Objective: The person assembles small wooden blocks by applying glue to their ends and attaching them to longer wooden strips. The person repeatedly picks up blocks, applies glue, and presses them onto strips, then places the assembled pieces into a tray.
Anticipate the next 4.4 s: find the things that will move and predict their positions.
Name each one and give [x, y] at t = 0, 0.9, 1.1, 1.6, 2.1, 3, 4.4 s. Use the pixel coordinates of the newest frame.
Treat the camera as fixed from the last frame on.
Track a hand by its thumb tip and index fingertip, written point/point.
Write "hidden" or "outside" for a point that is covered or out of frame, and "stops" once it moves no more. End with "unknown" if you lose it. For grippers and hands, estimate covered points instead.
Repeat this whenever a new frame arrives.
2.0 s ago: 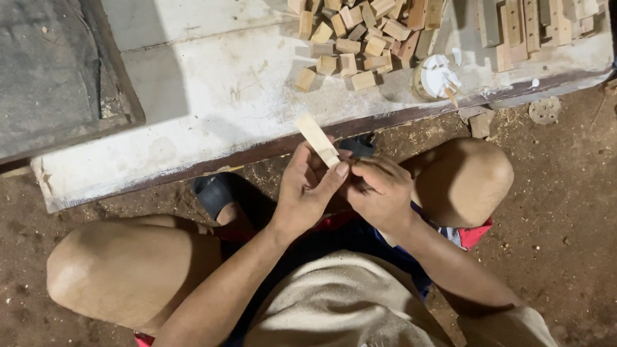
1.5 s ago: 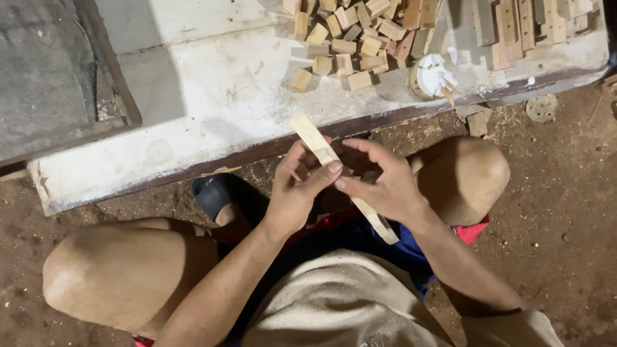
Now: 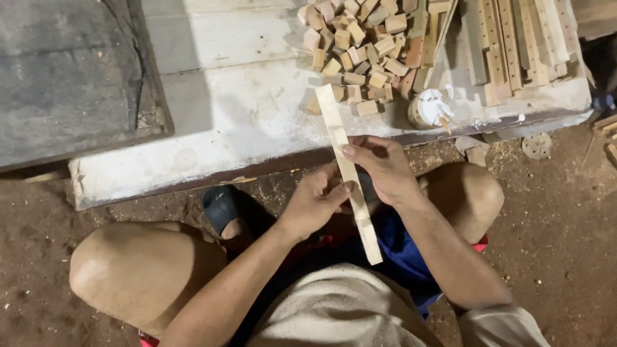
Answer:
pale wooden strip with two attached blocks: [349, 174] [173, 109] [105, 68] outside outside outside hidden
left hand: [359, 186]/[357, 166] [79, 109]/[112, 102] outside/[26, 124] outside outside outside [368, 70]/[366, 62]
right hand: [338, 145]/[347, 150] [176, 105]/[192, 116] [112, 68]/[129, 79] outside outside outside [411, 34]/outside

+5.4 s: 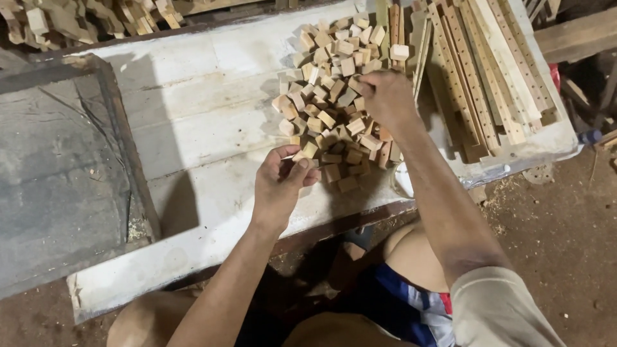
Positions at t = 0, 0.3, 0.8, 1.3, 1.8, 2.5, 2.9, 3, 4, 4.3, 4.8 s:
small tan wooden block: [306, 154] [304, 153] [299, 165] [295, 189] [277, 225] [271, 211] [283, 201] [280, 199] [300, 211] [299, 212] [324, 216]
small light wooden block: [359, 87] [360, 84] [332, 123] [312, 182] [291, 213] [286, 204] [297, 193] [292, 192] [264, 189] stops
small beige wooden block: [348, 184] [348, 184] [348, 184] [348, 184] [348, 184] [348, 184] [348, 184] [350, 184] [315, 203] [313, 206] [338, 209]
left hand: [305, 162]/[299, 150] [303, 163]/[300, 150] [299, 172]/[297, 150] [299, 198]/[297, 174] [283, 239]/[281, 207] [285, 220]/[277, 198] [295, 207]/[287, 188] [292, 204]/[284, 185] [302, 219]/[298, 194] [302, 222]/[301, 199] [327, 223]/[326, 201]
right hand: [359, 91]/[356, 86] [361, 94]/[362, 80] [351, 127]/[346, 141] [319, 181]/[320, 195] [298, 213]/[298, 222] [363, 170]/[360, 167] [366, 177]/[361, 172] [364, 187]/[351, 184] [319, 201]/[318, 185] [318, 203]/[316, 188] [347, 208]/[344, 195]

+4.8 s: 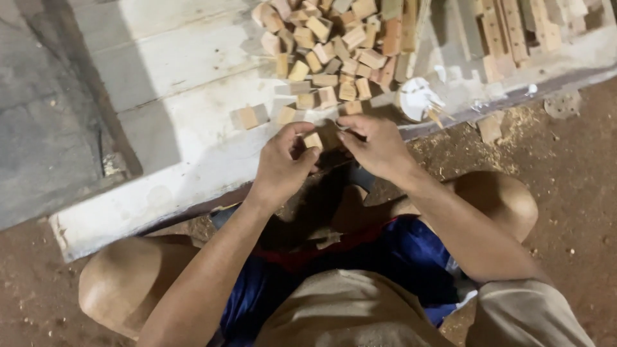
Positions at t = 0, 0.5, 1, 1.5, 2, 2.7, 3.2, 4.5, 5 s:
small tan wooden block: [312, 142] [379, 136] [383, 136] [384, 130] [389, 137] [388, 144] [292, 147] [300, 150] [300, 150]
small beige wooden block: [330, 137] [365, 110] [365, 110] [365, 110] [365, 110] [365, 110] [365, 110] [354, 149] [352, 153]
thin glue applicator stick: [435, 116] [445, 114] [438, 112] [443, 102] [397, 131] [394, 138] [379, 130] [368, 143] [366, 146]
left hand: [316, 148]/[314, 126] [375, 150]/[366, 121] [373, 142]/[362, 121] [372, 136]/[369, 115] [372, 139]/[380, 116] [371, 144]/[380, 120] [290, 155]/[289, 136] [359, 163]/[356, 126] [354, 166]/[353, 130]
right hand: [340, 134]/[336, 121] [452, 105]/[455, 97] [446, 116]/[443, 111] [457, 102]/[448, 114] [412, 140]/[411, 146] [413, 147]/[409, 147] [397, 139]/[392, 136] [385, 150]/[382, 149] [382, 155]/[377, 149]

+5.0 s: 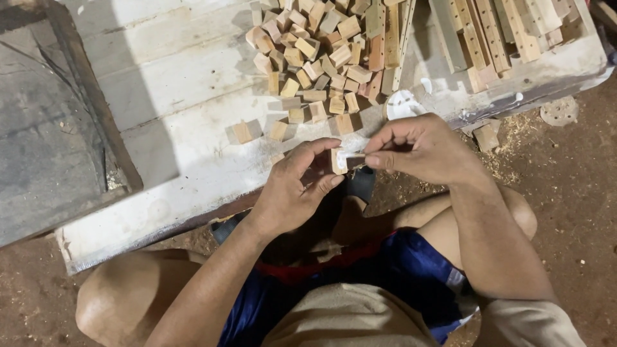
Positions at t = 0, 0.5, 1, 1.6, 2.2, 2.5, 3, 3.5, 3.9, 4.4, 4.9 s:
pale wooden strip with drilled holes: [554, 3] [554, 3] [554, 3] [554, 3] [554, 3] [554, 3] [554, 3] [554, 3] outside outside [230, 113]
small tan wooden block: [278, 157] [278, 157] [278, 157] [278, 157] [277, 165] [289, 158] [301, 158] hidden hidden hidden [296, 159]
small beige wooden block: [339, 161] [337, 157] [345, 148] [325, 142] [311, 155] [312, 155] [313, 153] hidden hidden hidden hidden
thin glue applicator stick: [356, 155] [365, 151] [410, 106] [418, 118] stops
left hand: [340, 173]/[338, 139] [337, 169]/[334, 134] [346, 161]/[336, 134] [288, 143]/[280, 104] [285, 176]/[271, 151] [292, 171]/[284, 148] [291, 173]/[290, 144] [456, 96]/[455, 63] [503, 75]/[492, 57] outside [256, 117]/[252, 93]
right hand: [368, 163]/[364, 156] [381, 163]/[378, 161] [414, 119]/[410, 111] [328, 162]/[332, 136] [315, 176]/[315, 143] [317, 174]/[313, 146] [334, 174]/[318, 139] [514, 41]/[525, 30] [529, 35]/[543, 40] [504, 58]/[503, 84] [328, 180]/[337, 177]

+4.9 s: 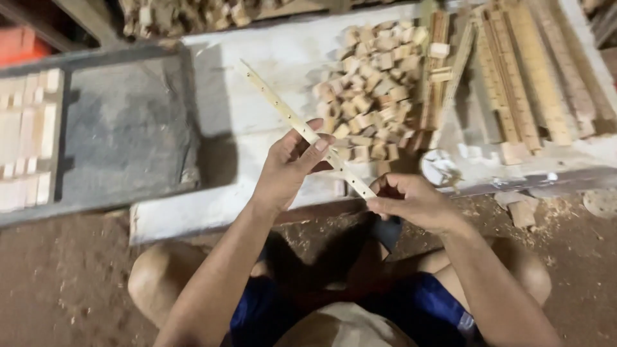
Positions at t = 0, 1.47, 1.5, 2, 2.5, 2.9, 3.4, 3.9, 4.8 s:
pale wooden strip with drilled holes: [308, 133] [299, 198] [303, 199] [342, 220] [331, 219] [322, 219] [310, 222] [310, 222] [320, 219]
small beige wooden block: hidden [365, 176] [367, 177] [388, 212] [370, 208] [348, 210] [340, 213] stops
left hand: [325, 141]/[323, 124] [317, 207]/[318, 191] [323, 210]/[324, 192] [365, 229]/[365, 205] [358, 223]/[351, 197] [346, 221]/[349, 198] [347, 223]/[345, 207] [349, 223]/[343, 202] [348, 217]/[341, 193]
right hand: [367, 205]/[375, 205] [360, 196]/[372, 169] [360, 196]/[373, 170] [378, 230]/[394, 196] [366, 216]/[383, 204] [352, 211]/[366, 223] [346, 217]/[354, 213] [342, 216]/[348, 218] [348, 214]/[352, 217]

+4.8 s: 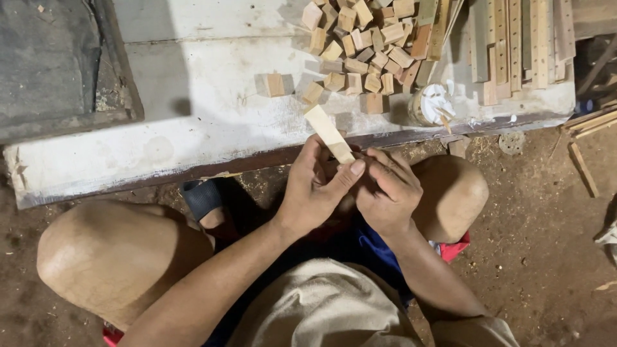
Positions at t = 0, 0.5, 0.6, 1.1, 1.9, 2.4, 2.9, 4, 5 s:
pale wooden strip with drilled holes: [355, 172] [352, 174] [353, 173] [354, 165] [356, 166] [353, 168] [359, 165] [351, 162] [351, 274]
small beige wooden block: [342, 153] [340, 158] [341, 157] [345, 151] [345, 156] [341, 155] [348, 154] [337, 144] [302, 287]
left hand: [355, 163]/[342, 134] [354, 167]/[344, 138] [354, 166]/[343, 139] [334, 148]/[343, 124] [335, 153]/[341, 126] [347, 168]/[339, 143] [340, 147]/[351, 128] [354, 148]/[343, 132] [358, 271]/[349, 252]
right hand: [354, 159]/[357, 163] [354, 164]/[357, 167] [355, 165]/[358, 166] [344, 156]/[357, 152] [347, 160]/[359, 157] [351, 158]/[355, 160] [350, 159]/[362, 154] [343, 159]/[352, 143] [374, 282]/[386, 265]

